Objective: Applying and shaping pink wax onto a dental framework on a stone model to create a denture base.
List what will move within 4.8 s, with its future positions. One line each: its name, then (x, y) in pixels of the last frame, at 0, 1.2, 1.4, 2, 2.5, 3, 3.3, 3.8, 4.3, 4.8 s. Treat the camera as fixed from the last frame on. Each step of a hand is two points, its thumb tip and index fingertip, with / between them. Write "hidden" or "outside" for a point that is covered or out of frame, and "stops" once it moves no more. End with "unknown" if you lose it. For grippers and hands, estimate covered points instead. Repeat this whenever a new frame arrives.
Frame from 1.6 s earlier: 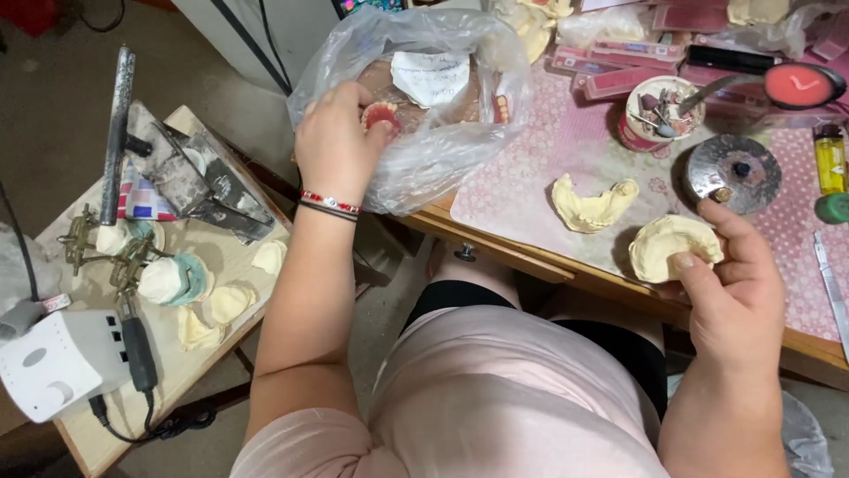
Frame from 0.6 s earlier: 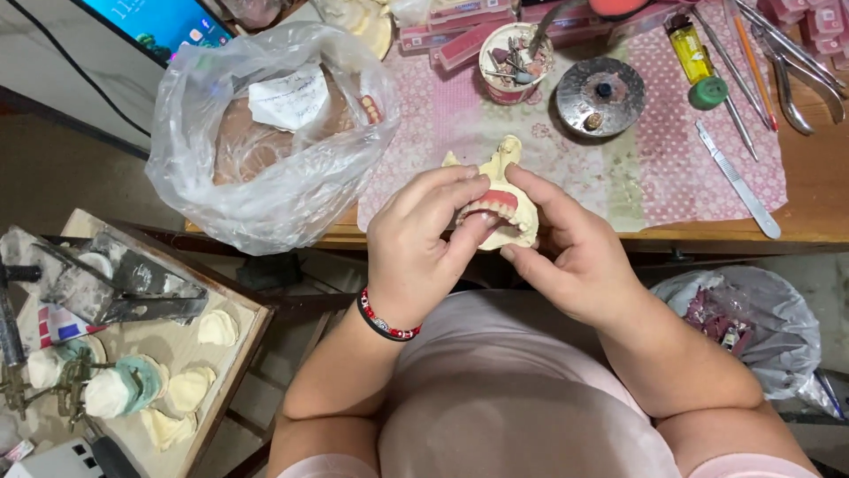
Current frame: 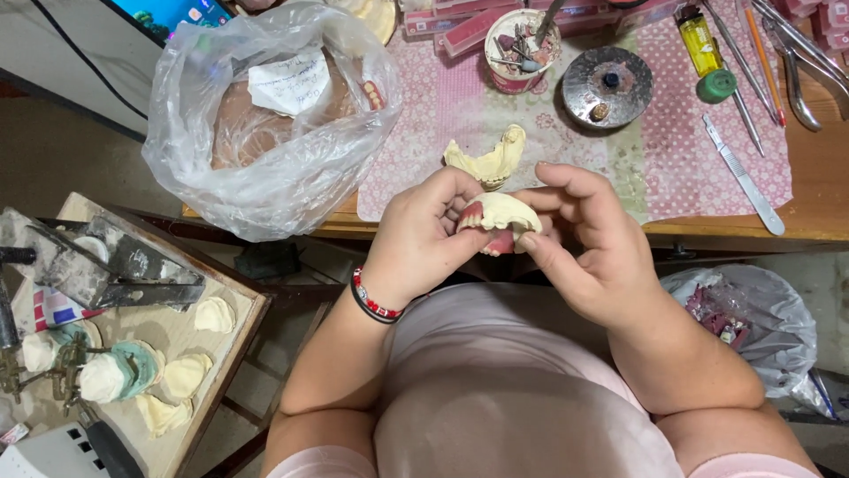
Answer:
pink upper denture: (486, 232) (510, 234) (480, 236) (512, 240) (532, 248) (528, 250) (526, 254) (517, 231) (542, 231) (531, 241)
yellow upper jaw stone model: (501, 212) (497, 217) (509, 221) (514, 228) (527, 222) (525, 219) (517, 222) (514, 235) (548, 260) (534, 275)
left hand: (483, 235)/(478, 212) (500, 221)/(477, 202) (495, 210)/(482, 204) (522, 234)/(508, 203) (510, 255)/(512, 218) (509, 254)/(514, 226) (511, 254)/(498, 240) (508, 237)/(481, 194) (509, 228)/(511, 203) (518, 245)/(519, 208)
right hand: (529, 240)/(543, 177) (528, 238)/(535, 208) (503, 249)/(526, 184) (503, 258)/(516, 213) (550, 263)/(555, 209) (548, 249)/(547, 197) (539, 243)/(540, 191) (560, 245)/(547, 216) (597, 197)/(532, 200) (574, 252)/(547, 198)

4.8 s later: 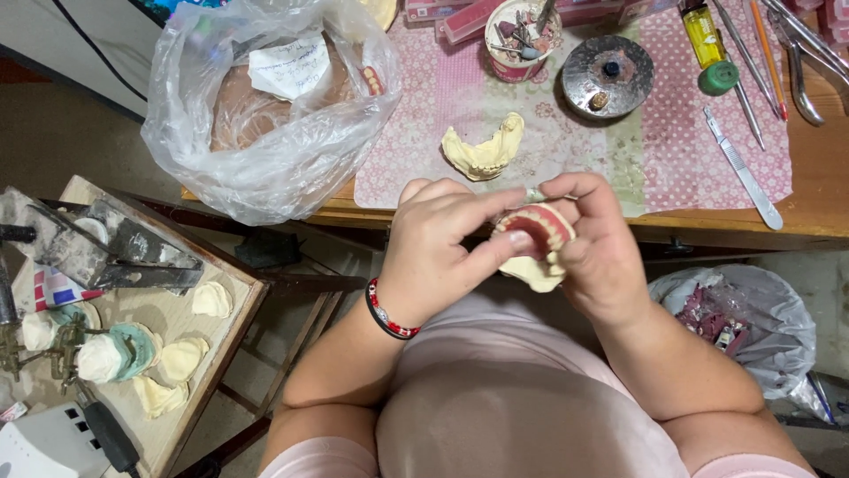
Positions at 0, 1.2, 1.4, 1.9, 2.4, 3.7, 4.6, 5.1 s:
pink upper denture: (535, 232) (435, 95) stops
yellow upper jaw stone model: (536, 266) (577, 192) (461, 141) (232, 136) stops
yellow horseshoe-shaped lower jaw model: (483, 151) (483, 151) (483, 151) (483, 151) (483, 151) (483, 151) (263, 91) (244, 79)
clear plastic bag: (271, 108) (271, 108) (273, 100) (279, 110) (299, 94) (290, 102) (299, 105) (307, 106)
white handwritten paper note: (289, 68) (289, 68) (289, 68) (289, 68) (307, 67) (254, 45) (240, 96) (240, 96)
left hand: (521, 235)/(523, 197) (346, 104)/(316, 65) (331, 179)/(315, 142) (350, 203)/(312, 185) (342, 196)/(310, 158) (274, 95)/(281, 84) (209, 154)/(180, 100) (199, 156)/(149, 97)
right hand: (577, 243)/(552, 190) (589, 192)/(573, 153) (455, 141)/(445, 108) (235, 113)/(225, 102) (329, 63)/(305, 15) (486, 93)/(489, 81) (278, 109)/(268, 77) (307, 63)/(275, 26)

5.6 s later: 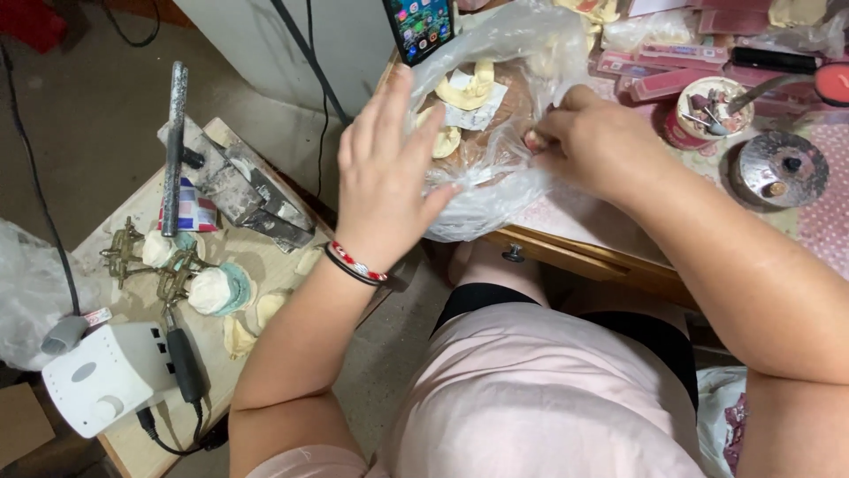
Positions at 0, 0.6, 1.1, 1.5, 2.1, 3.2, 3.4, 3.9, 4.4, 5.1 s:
yellow upper jaw stone model: (442, 135) (442, 135) (442, 135) (422, 146) hidden hidden hidden hidden hidden hidden
yellow horseshoe-shaped lower jaw model: (464, 90) (464, 90) (464, 90) (469, 116) hidden hidden hidden hidden hidden hidden
clear plastic bag: (494, 122) (494, 121) (460, 131) (465, 137) (470, 127) (468, 159) (456, 160) (482, 182) (487, 182) (474, 250)
white handwritten paper note: (476, 108) (476, 108) (476, 108) (469, 135) hidden hidden hidden hidden hidden hidden
curved pink partial denture: (535, 139) (610, 122) (623, 110) stops
left hand: (459, 190)/(440, 106) (439, 178)/(434, 148) (374, 122)/(366, 87) (328, 150)/(372, 113) (343, 135)/(294, 159) (466, 177)/(455, 86) (463, 155)/(447, 94) (485, 223)/(481, 142) (478, 202)/(466, 173) (480, 232)/(444, 243)
right hand: (532, 159)/(537, 136) (616, 126)/(638, 120) (548, 165)/(541, 145) (541, 171)/(547, 178) (623, 108)/(640, 106) (487, 112)/(468, 86) (461, 111)/(471, 97) (502, 131)/(511, 112) (500, 142)/(514, 123) (487, 236)/(446, 170)

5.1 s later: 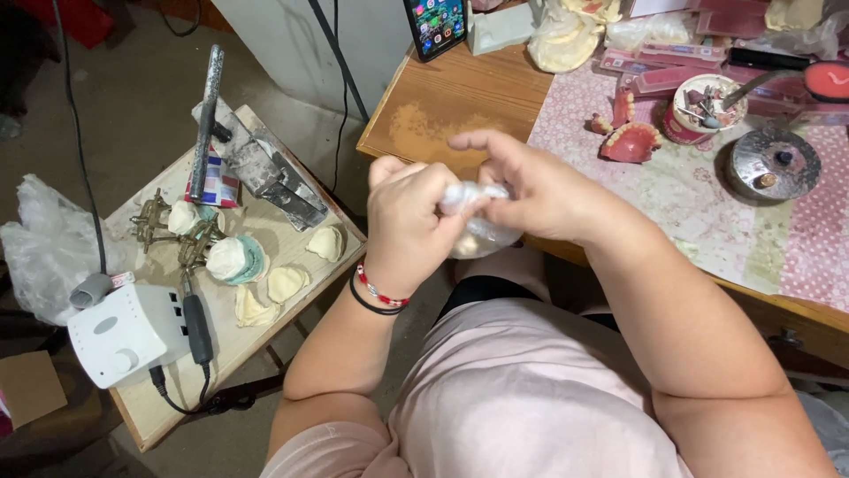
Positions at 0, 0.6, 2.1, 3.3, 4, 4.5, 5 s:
clear plastic bag: (475, 219) (501, 239) outside hidden hidden hidden hidden
left hand: (481, 199)/(446, 206) (473, 188)/(499, 214) outside outside outside (800, 360)/(815, 348) (644, 229)/(642, 230)
right hand: (488, 209)/(453, 145) (519, 219)/(526, 199) outside unknown

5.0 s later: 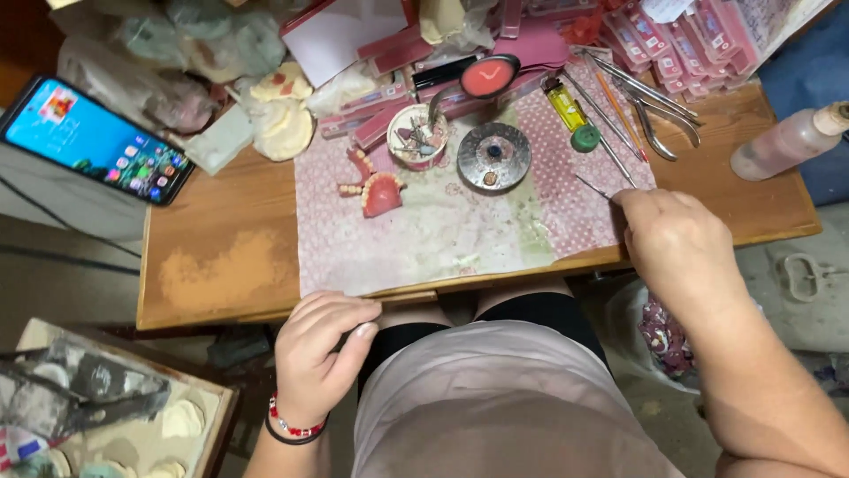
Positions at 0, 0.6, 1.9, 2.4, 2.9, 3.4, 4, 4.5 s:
flat steel scalpel: (594, 189) (602, 133) hidden (606, 93) (606, 93) (606, 93) (606, 93) hidden
yellow lighter: (565, 105) (565, 105) (590, 79) (612, 65) stops
thin steel wax carver: (617, 162) hidden hidden (590, 132) (565, 129) (582, 151) stops
bent spoon with pink wax: (488, 76) (488, 76) (488, 76) (488, 76) (488, 76) (484, 71) (489, 97) (484, 88)
left hand: (372, 319)/(378, 315) (363, 287)/(371, 288) (363, 297)/(369, 292) (360, 294)/(367, 291) (390, 183)/(380, 157) (430, 170)/(419, 98) (411, 174)/(423, 104) (344, 113)/(322, 64)
right hand: (640, 225)/(627, 203) (619, 122)/(609, 113) (594, 89)/(611, 95) (591, 139)/(600, 133) (581, 153)/(590, 137) (486, 192)/(520, 123) (499, 183)/(524, 117) (500, 177)/(532, 106)

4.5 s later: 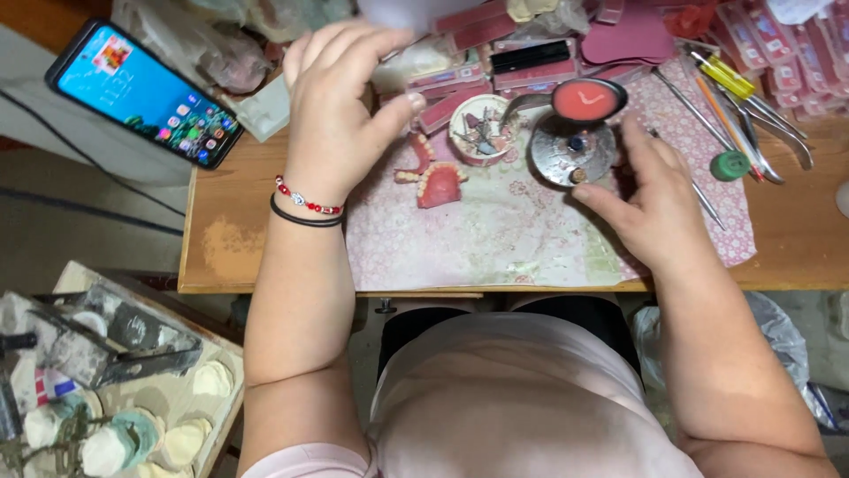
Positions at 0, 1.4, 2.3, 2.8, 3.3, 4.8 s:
pink upper denture: (439, 185) (366, 202) (357, 199) (359, 200) (366, 193) (366, 193)
left hand: (428, 106)/(411, 48) (363, 198)/(356, 182) (358, 189)/(353, 180) (357, 230)/(347, 201) (302, 221)/(265, 178) (229, 241)/(171, 228)
right hand: (578, 190)/(627, 113) (393, 312)/(401, 227) (757, 289)/outside unknown

